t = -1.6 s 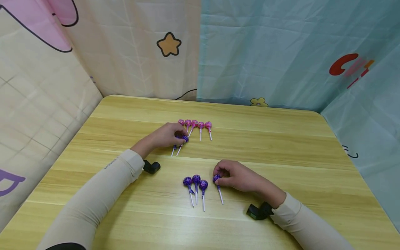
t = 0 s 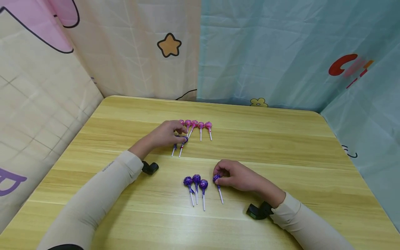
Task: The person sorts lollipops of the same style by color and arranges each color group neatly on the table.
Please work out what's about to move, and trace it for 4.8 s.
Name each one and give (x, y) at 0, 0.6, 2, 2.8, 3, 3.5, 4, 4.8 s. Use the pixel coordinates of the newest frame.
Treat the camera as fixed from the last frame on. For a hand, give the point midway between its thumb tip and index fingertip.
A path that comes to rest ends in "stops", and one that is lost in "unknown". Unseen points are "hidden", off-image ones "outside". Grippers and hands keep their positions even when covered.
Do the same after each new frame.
purple lollipop: (219, 187) (219, 187) (219, 187) (220, 186) (219, 184) (215, 176) (209, 163) (198, 148)
left hand: (185, 138) (189, 150) (188, 184) stops

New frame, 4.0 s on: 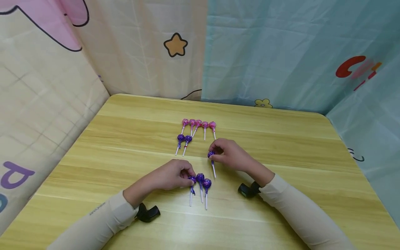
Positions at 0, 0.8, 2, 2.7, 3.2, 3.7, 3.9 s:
purple lollipop: (212, 162) (202, 148) (196, 145) stops
right hand: (208, 157) (198, 142) (192, 140) stops

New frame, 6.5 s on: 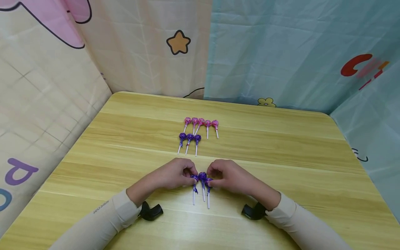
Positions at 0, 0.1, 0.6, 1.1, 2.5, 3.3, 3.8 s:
purple lollipop: (194, 187) (194, 187) (194, 188) (194, 188) (194, 182) (196, 166) (200, 157)
left hand: (194, 182) (194, 182) (194, 182) (194, 182) (193, 175) (195, 159) (201, 151)

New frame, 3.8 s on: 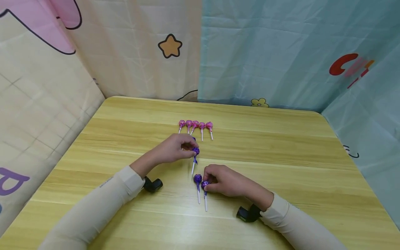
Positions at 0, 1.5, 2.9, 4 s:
purple lollipop: (195, 159) (199, 145) stops
left hand: (195, 153) (199, 140) stops

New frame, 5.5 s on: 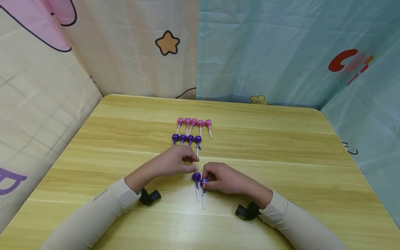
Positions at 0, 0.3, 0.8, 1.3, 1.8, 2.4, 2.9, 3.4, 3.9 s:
purple lollipop: (204, 192) (204, 192) (204, 192) (204, 192) (205, 189) (206, 176) (207, 162) (207, 152) (206, 148)
left hand: (196, 167) (196, 173) (196, 178) stops
right hand: (203, 184) (203, 185) (202, 185) (202, 185) (203, 182) (204, 169) (206, 156) (206, 146) (205, 142)

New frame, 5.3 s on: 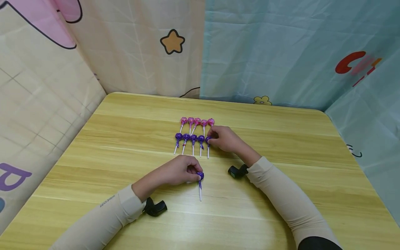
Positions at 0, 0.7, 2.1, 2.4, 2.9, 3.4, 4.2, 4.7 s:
purple lollipop: (201, 184) (201, 184) (205, 171) (208, 162) (215, 147) stops
left hand: (199, 178) (199, 179) (205, 164) (208, 156) (215, 142) stops
right hand: (207, 140) (208, 140) (223, 146) (227, 149) (233, 154) (242, 159) (248, 166) (247, 167)

